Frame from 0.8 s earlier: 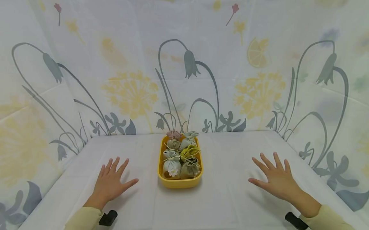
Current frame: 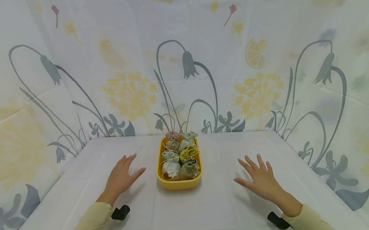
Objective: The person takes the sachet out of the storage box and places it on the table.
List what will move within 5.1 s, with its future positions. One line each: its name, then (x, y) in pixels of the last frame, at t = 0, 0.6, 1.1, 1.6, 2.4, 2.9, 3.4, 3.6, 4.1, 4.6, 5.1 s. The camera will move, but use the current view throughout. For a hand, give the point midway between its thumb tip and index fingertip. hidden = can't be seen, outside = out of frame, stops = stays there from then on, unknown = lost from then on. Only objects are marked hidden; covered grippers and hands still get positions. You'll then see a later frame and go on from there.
olive green sachet: (189, 171) (189, 171) (189, 171) (189, 171) (189, 171) (189, 171) (188, 171) (188, 171) (187, 170) (192, 170) (215, 168)
left hand: (142, 160) (150, 156) (158, 158) (162, 160) unknown
right hand: (237, 169) (226, 169) (218, 167) (212, 166) (199, 161) (194, 160) (190, 162) (191, 161) (190, 155) (196, 153) (218, 151)

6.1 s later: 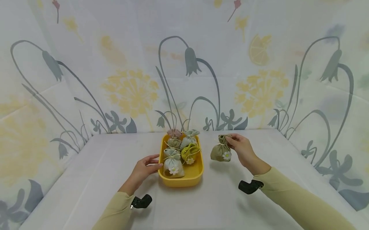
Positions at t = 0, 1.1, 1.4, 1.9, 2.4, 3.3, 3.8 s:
olive green sachet: (221, 151) (213, 143) stops
right hand: (227, 137) (218, 131) (219, 131) (220, 134) (217, 140) (204, 147) (199, 146)

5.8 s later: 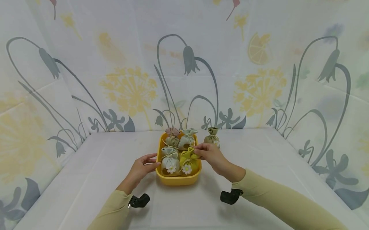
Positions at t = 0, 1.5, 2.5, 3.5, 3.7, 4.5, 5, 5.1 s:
yellow sachet: (189, 163) (223, 167) (232, 151) (229, 146) stops
right hand: (195, 149) (231, 151) (241, 138) (239, 139) (242, 143) (242, 149) (237, 151) (236, 151)

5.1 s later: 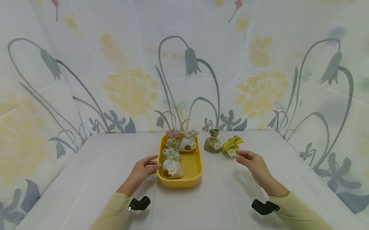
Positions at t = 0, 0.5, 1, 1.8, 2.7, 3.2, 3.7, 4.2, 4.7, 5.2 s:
pale blue sachet: (187, 142) (187, 142) (187, 142) (187, 142) (187, 142) (187, 142) (187, 142) (187, 147) (188, 149) (195, 155)
right hand: (237, 153) (228, 154) (221, 152) (211, 147) (203, 137) (200, 132) (194, 132) (192, 139) (194, 138) (201, 139)

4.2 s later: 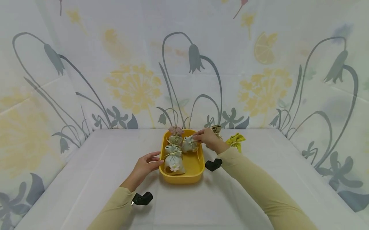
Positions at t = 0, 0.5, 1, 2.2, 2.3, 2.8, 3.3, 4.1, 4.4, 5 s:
pale blue sachet: (190, 144) (191, 146) (198, 153) (223, 149) (221, 149) (217, 150) (216, 149) (219, 146) stops
right hand: (194, 137) (197, 135) (204, 136) (227, 135) (226, 136) (222, 137) (224, 138) (230, 145) (228, 147) (215, 148)

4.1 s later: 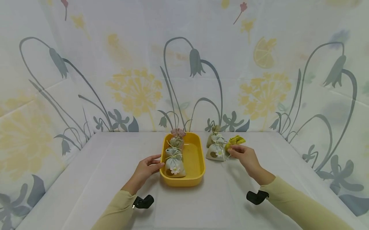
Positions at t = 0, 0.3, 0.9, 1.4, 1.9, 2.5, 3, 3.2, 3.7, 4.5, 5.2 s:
pale blue sachet: (175, 164) (175, 164) (175, 164) (175, 164) (175, 164) (175, 164) (174, 167) (175, 171) (183, 169) (210, 180) (237, 176)
right hand: (231, 147) (228, 149) (216, 150) (203, 146) (189, 144) (178, 148) (177, 157) (178, 163) (189, 159) (216, 164) (242, 160)

